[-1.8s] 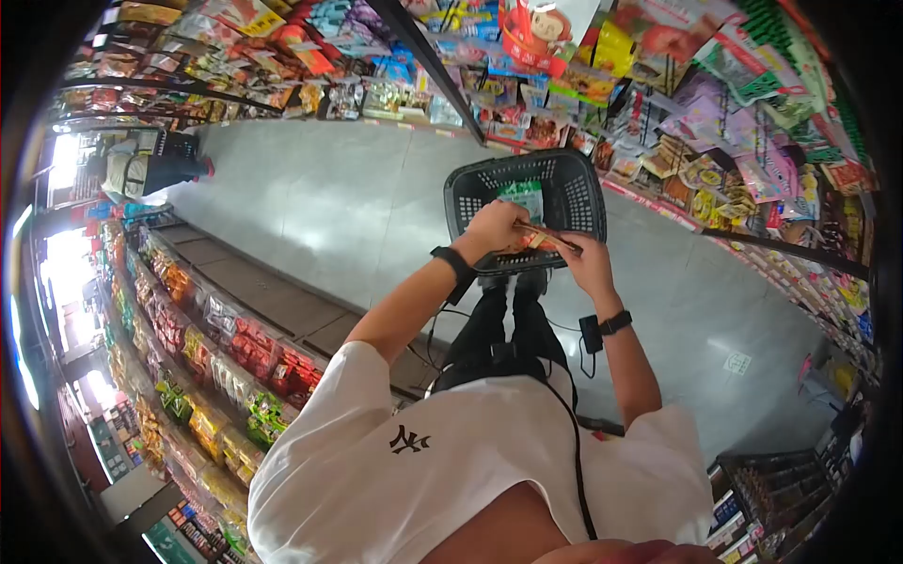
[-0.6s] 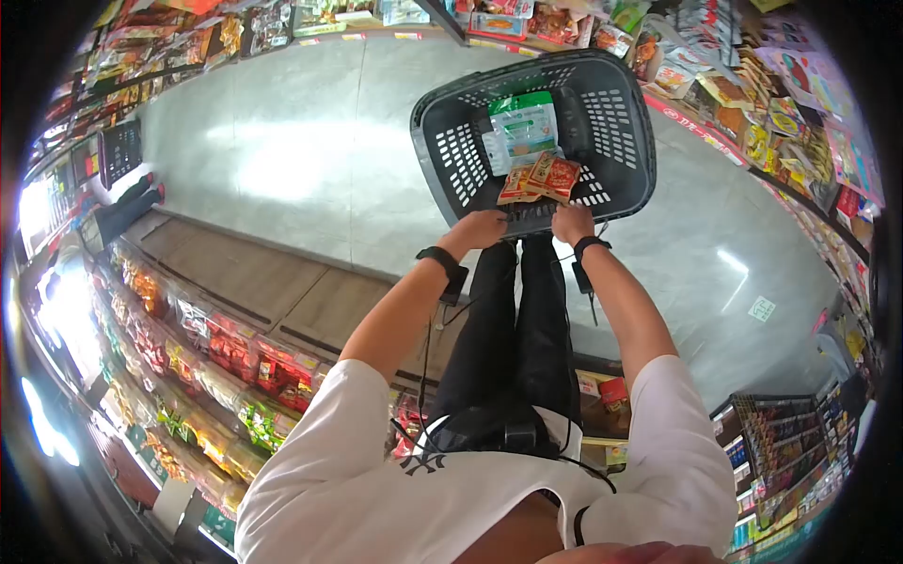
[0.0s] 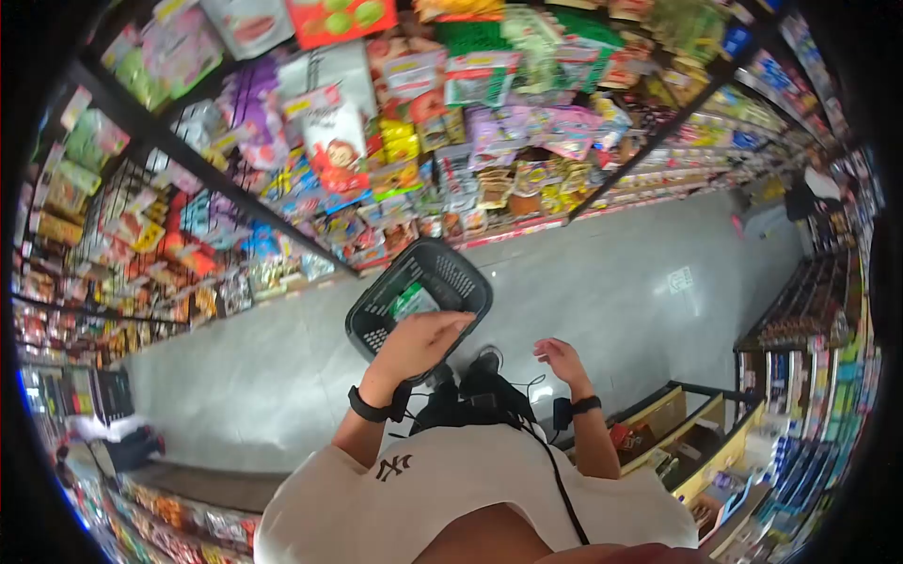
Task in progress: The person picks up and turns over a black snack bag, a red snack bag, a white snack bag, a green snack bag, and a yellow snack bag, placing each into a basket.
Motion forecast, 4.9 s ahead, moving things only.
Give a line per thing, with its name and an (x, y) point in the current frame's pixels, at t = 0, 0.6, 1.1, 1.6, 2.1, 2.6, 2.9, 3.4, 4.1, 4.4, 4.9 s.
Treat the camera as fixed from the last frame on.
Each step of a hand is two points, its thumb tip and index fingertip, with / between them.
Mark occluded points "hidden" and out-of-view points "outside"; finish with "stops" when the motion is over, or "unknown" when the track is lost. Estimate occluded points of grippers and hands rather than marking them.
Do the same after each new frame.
green, white and red snack bag: (581, 68) (581, 68) (581, 68) (581, 68) (581, 68) (561, 70) (564, 68) (610, 102) (659, 289) (698, 291) (658, 294)
left hand: (460, 328)/(471, 320) (665, 324)/(661, 322) (671, 265)/(669, 266) (643, 181)/(644, 183) (631, 151)/(628, 149) (652, 166)/(645, 162) (665, 200)/(657, 195) (671, 292)/(666, 283) (680, 292)/(647, 286) (679, 316)/(663, 301) (639, 337)/(621, 325)
right hand: (545, 342)/(536, 346) (665, 346)/(656, 343) (671, 292)/(661, 291) (648, 193)/(643, 183) (601, 96)/(601, 90) (575, 84)/(578, 80) (578, 85)/(575, 82) (633, 115)/(624, 112) (675, 265)/(673, 256) (713, 321)/(707, 322) (681, 266)/(657, 264)

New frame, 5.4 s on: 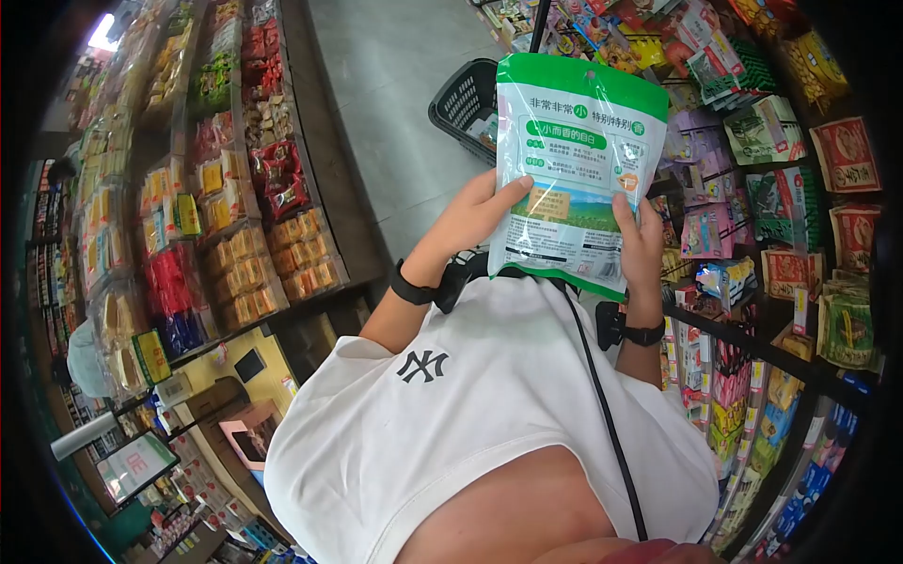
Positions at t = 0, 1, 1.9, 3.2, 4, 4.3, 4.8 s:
green, white and red snack bag: (574, 175) (555, 196) (548, 203) (534, 188) stops
left hand: (529, 181)/(542, 180) (514, 193)/(521, 200) (507, 204)/(515, 208) unknown
right hand: (618, 195)/(609, 184) (610, 207)/(593, 197) (598, 218)/(585, 207) (577, 212)/(566, 201) (575, 204)/(564, 194) stops

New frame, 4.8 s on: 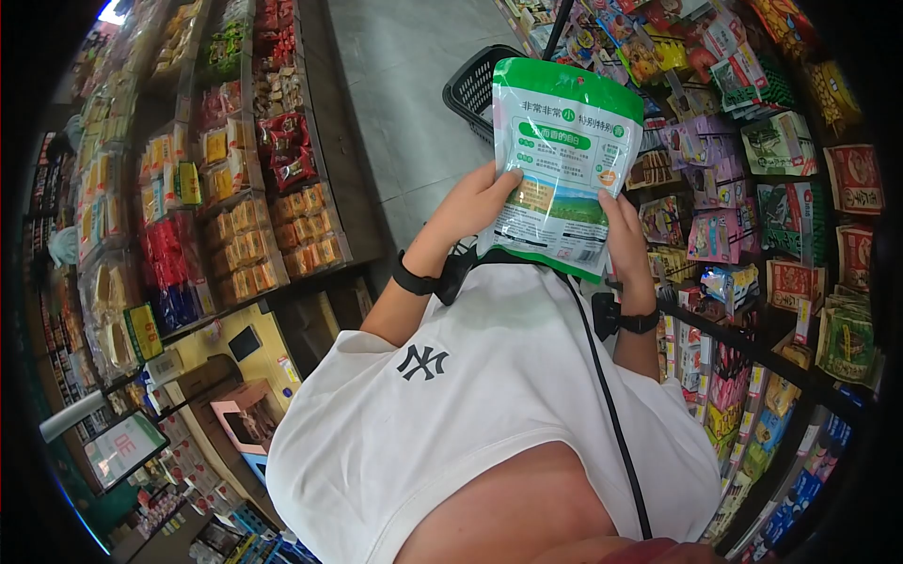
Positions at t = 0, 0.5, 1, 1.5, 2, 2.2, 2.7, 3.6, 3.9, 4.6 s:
green, white and red snack bag: (560, 168) (549, 159) (545, 128) (557, 77) (558, 69) (554, 65) (538, 92) (519, 135) (525, 131) (525, 131)
left hand: (516, 172)/(526, 173) (509, 165)/(516, 168) (506, 130)/(510, 133) (531, 41)/(533, 39) (538, 32)/(537, 29) (534, 29)/(536, 27) (515, 64)/(521, 65) (495, 130)/(495, 133) (495, 130)/(495, 133) (619, 105)/(626, 116)
right hand: (603, 191)/(590, 182) (592, 179)/(580, 170) (588, 136)/(580, 135) (606, 73)/(599, 64) (600, 63)/(595, 58) (590, 61)/(586, 55) (556, 84)/(553, 81) (529, 148)/(526, 149) (528, 146)/(529, 148) (605, 162)/(605, 162)

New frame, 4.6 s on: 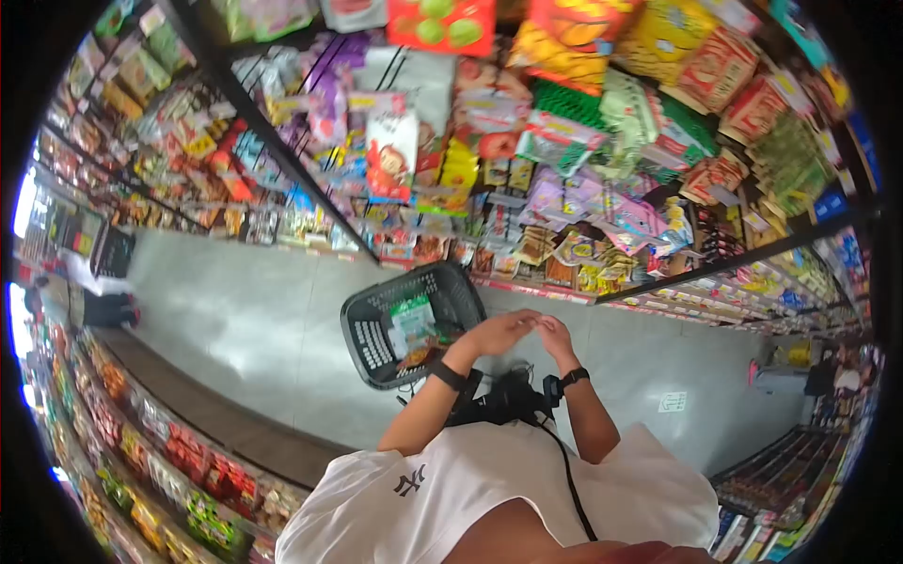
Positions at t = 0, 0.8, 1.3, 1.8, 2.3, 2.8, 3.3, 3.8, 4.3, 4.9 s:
light green snack pouch: (628, 124) (628, 124) (627, 142) (625, 142) (691, 186) (677, 366) (649, 500) (496, 509) (335, 516) (238, 515)
left hand: (531, 327)/(536, 316) (662, 308)/(665, 289) (632, 185)/(601, 155) (632, 174)/(604, 160) (691, 200)/(663, 192) (672, 386)/(637, 371) (650, 515)/(632, 517) (521, 532)/(459, 536) (375, 537)/(329, 532) (269, 539)/(237, 525)
right hand: (537, 322)/(534, 317) (684, 382)/(680, 378) (704, 332)/(697, 330) (704, 288)/(698, 287) (693, 294)/(686, 293) (688, 345)/(676, 340) (641, 495)/(614, 487) (533, 459)/(513, 456) (373, 493)/(373, 483) (260, 505)/(275, 498)

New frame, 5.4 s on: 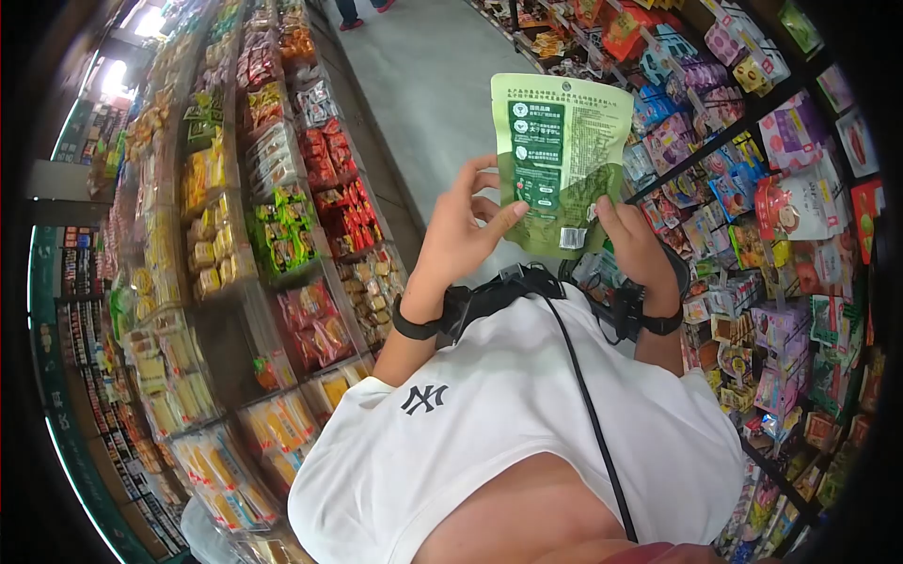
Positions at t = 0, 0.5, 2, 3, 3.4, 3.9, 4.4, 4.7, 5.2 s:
light green snack pouch: (559, 165) (547, 109) (671, 258) (610, 270) (591, 269) stops
left hand: (526, 209)/(504, 164) (500, 125)/(495, 100) (676, 230)/(687, 209) (609, 263)/(608, 263) (574, 261)/(571, 258) (624, 283)/(621, 284) (665, 374)/(667, 378) (653, 460)/(655, 464) (710, 473)/(717, 480)
right hand: (599, 199)/(599, 229) (578, 129)/(578, 154) (654, 281)/(667, 273) (599, 311)/(600, 308) (573, 326)/(570, 326) (625, 322)/(624, 321) (624, 442)/(625, 437) (580, 502)/(582, 495) (645, 514)/(646, 505)

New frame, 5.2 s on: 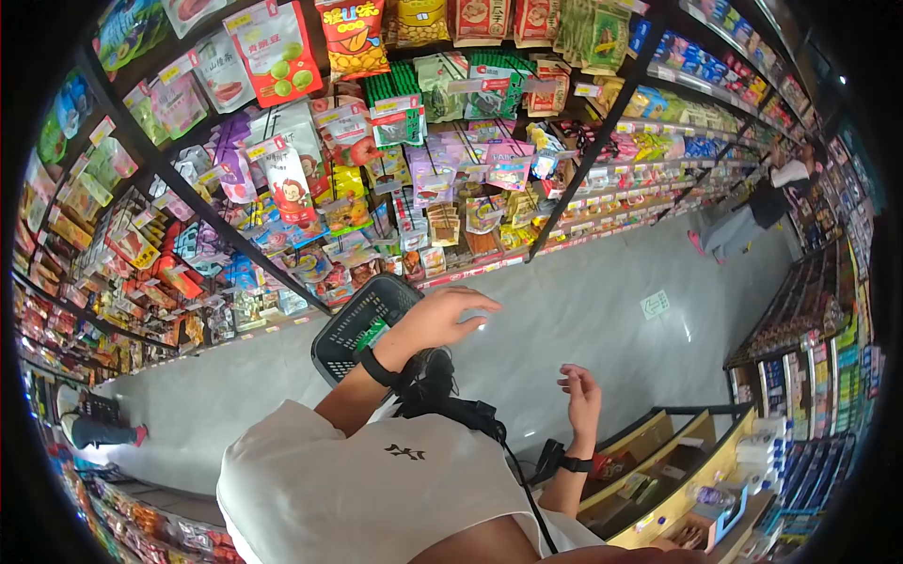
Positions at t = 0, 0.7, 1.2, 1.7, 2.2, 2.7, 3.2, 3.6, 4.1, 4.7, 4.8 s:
light green snack pouch: (443, 89) (443, 89) (449, 83) (467, 102) (482, 205) (488, 410) (295, 486) (221, 489) (163, 509) (132, 464) (123, 440)
left hand: (484, 324)/(500, 308) (476, 170)/(481, 163) (483, 155)/(480, 150) (483, 208)/(480, 199) (482, 321)/(467, 308) (494, 413)/(424, 435) (309, 486)/(296, 506) (236, 492)/(233, 490) (177, 509)/(175, 504) (148, 466)/(148, 458) (139, 442)/(140, 436)
right hand: (573, 371)/(565, 369) (520, 184)/(517, 172) (452, 104)/(457, 101) (479, 116)/(480, 120) (496, 192)/(493, 195) (466, 411)/(447, 418) (301, 428)/(301, 436) (236, 452)/(247, 454) (178, 479)/(190, 478) (158, 441)/(171, 442) (149, 420)/(162, 423)

